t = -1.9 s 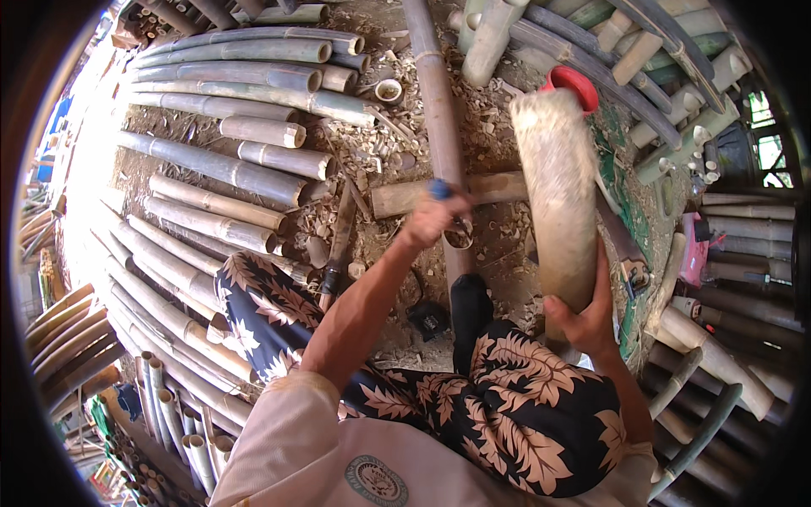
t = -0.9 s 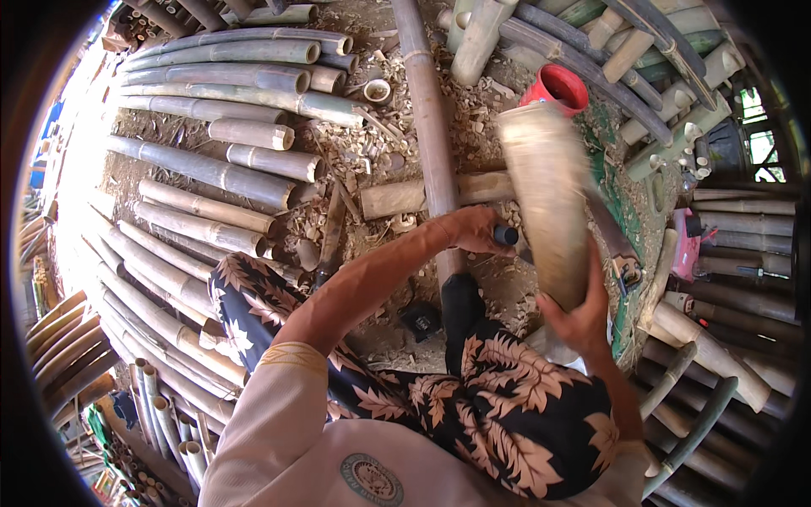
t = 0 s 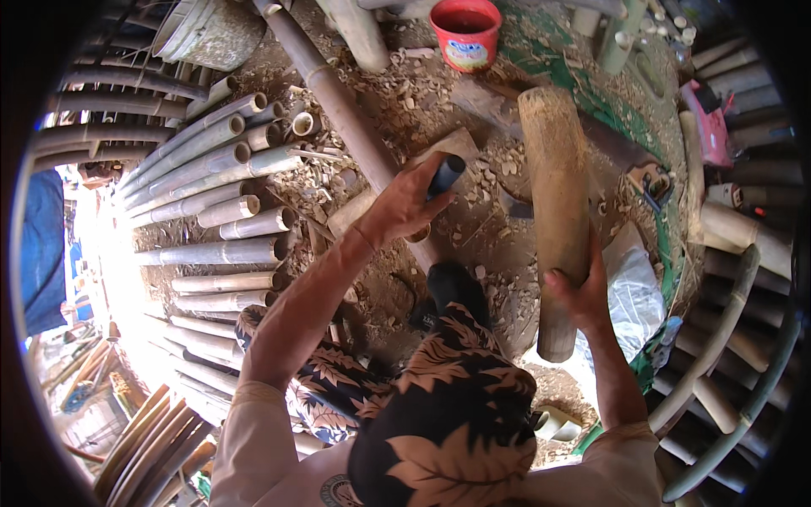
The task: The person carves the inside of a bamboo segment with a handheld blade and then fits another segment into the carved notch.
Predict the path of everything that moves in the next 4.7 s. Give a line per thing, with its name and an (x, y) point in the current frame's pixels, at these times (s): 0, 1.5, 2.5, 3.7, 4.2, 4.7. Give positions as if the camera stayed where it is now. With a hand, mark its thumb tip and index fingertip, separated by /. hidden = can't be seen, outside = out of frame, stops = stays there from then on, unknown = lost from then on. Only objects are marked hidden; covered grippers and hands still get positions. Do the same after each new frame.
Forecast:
thick wooden mallet club: (558, 209) (325, 193) (391, 110) (390, 192) (269, 256) (409, 101)
blue-handled chisel: (442, 179) hidden (420, 206) hidden hidden hidden
left hand: (453, 192)/(448, 163) (381, 220)/(387, 205) (430, 214)/(432, 188) (408, 216)/(410, 198) (363, 265)/(360, 247) (435, 174)/(438, 153)
right hand: (549, 273)/(583, 213) (442, 279)/(423, 178) (458, 223)/(472, 109) (472, 252)/(447, 163) (390, 272)/(325, 210) (462, 221)/(488, 98)

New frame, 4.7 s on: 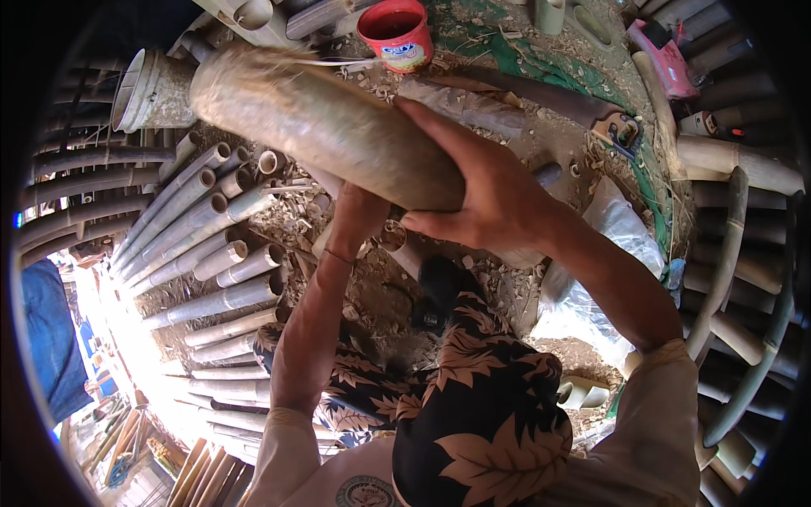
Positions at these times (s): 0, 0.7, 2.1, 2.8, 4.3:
thick wooden mallet club: (332, 129) (301, 203) (226, 225) (291, 226) (327, 156)
left hand: (392, 182)/(391, 161) (370, 234)/(368, 220) (344, 254)/(332, 232) (396, 243)/(393, 221) (403, 228)/(399, 223)
right hand: (412, 226)/(405, 103) (409, 258)/(369, 173) (357, 271)/(291, 176) (378, 250)/(313, 192) (418, 232)/(403, 128)

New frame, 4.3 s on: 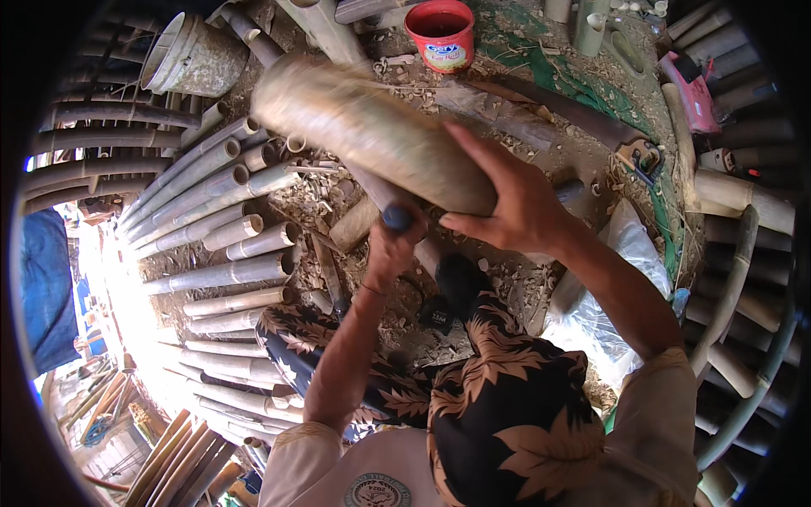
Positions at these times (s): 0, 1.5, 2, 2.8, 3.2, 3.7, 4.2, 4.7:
thick wooden mallet club: (374, 137) (354, 214) (324, 237) (400, 115) (342, 264) (365, 212) (454, 238) (454, 238)
blue-handled chisel: (398, 219) hidden hidden (370, 215) (390, 239) (414, 267) (359, 267) (365, 273)
curved knife with dark handle: (566, 193) (566, 193) (566, 193) (566, 193) (566, 193) (566, 193) (566, 193) (550, 198)
left hand: (428, 222)/(425, 218) (402, 235)/(391, 193) (373, 248)/(366, 220) (394, 215)/(387, 206) (387, 269)/(381, 248) (427, 267)/(425, 254) (361, 243)/(345, 252) (372, 271)/(351, 267)
right hand: (450, 224)/(452, 122) (461, 276)/(446, 191) (422, 278)/(360, 210) (468, 241)/(485, 124) (450, 277)/(400, 226) (449, 258)/(422, 187) (547, 228)/(558, 190) (572, 207)/(573, 179)

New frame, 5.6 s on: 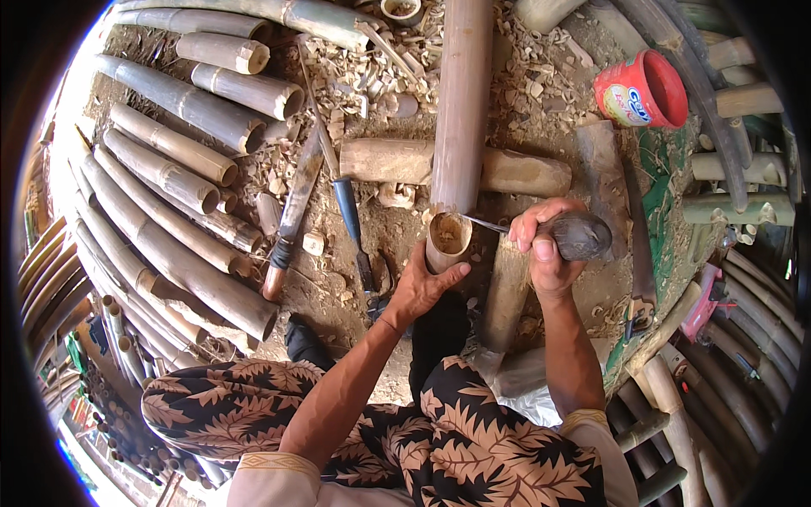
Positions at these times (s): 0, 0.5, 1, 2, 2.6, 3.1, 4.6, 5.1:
curved knife with dark handle: (539, 233) (547, 238) (523, 279) (476, 315) (450, 319) (451, 308) (498, 217) (492, 188)
left hand: (467, 267)/(440, 239) (468, 265)/(447, 235) (462, 269)/(449, 234) (473, 261)/(445, 238) (444, 265)/(447, 241) (453, 256)/(449, 245) (465, 230)/(449, 241) (452, 227)/(450, 244)
right hand: (528, 237)/(543, 212) (572, 218)/(567, 218) (497, 297)/(513, 283) (451, 346)/(451, 341) (437, 363)/(431, 349) (442, 345)/(440, 340) (498, 202)/(505, 201) (475, 165)/(478, 169)

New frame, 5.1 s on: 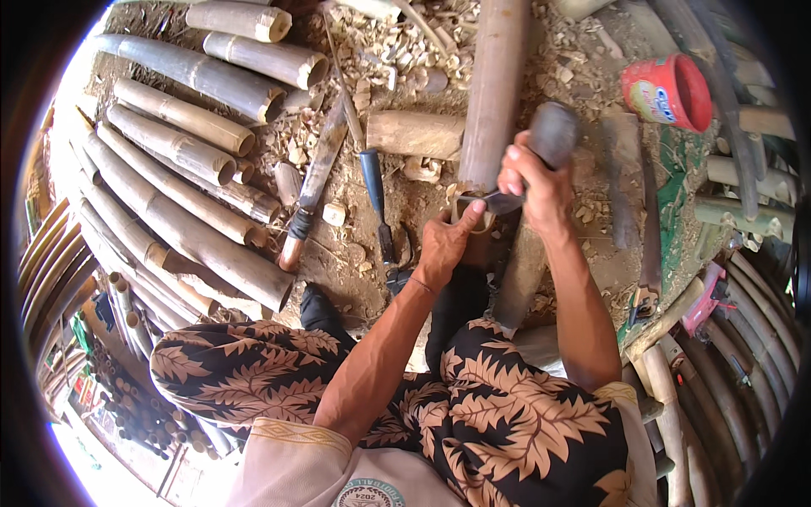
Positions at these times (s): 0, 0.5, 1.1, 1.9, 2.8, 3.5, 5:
curved knife with dark handle: (526, 171) (478, 280) (475, 274) (517, 263) (456, 262) (531, 184) (557, 278)
left hand: (478, 203)/(471, 218) (462, 227)/(474, 213) (475, 226)/(467, 214) (520, 318)/(524, 304) (465, 253)/(461, 252) (481, 194)/(499, 203) (268, 35)/outside
right hand: (508, 146)/(511, 150) (454, 312)/(463, 301) (459, 301)/(459, 298) (520, 294)/(526, 252) (447, 297)/(472, 249) (505, 221)/(505, 206) (546, 284)/(573, 275)

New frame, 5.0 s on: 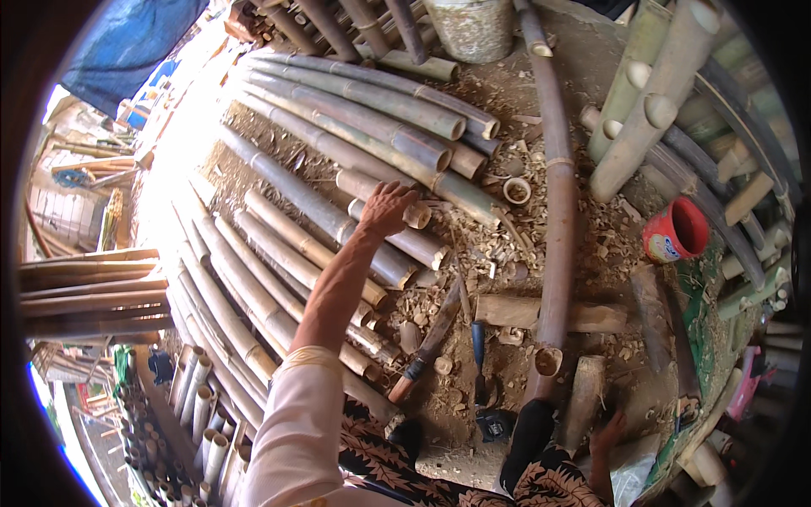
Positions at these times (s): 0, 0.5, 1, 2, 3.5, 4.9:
thick wooden mallet club: (583, 399) (583, 399) (583, 399) (694, 426) (643, 433) (572, 413)
short bamboo segment with tapered end: (381, 196) (472, 258) (546, 311) (551, 401) (548, 390) (438, 256)
left hand: (401, 221)/(414, 192) (484, 215)/(493, 172) (573, 321)/(554, 254) (595, 433)/(601, 399) (592, 418)/(592, 377) (448, 280)/(474, 269)
right hand: (598, 417)/(619, 404) (555, 432)/(580, 419) (550, 436)/(571, 419) outside/(680, 462) (577, 488)/(619, 442) (590, 409)/(612, 396)

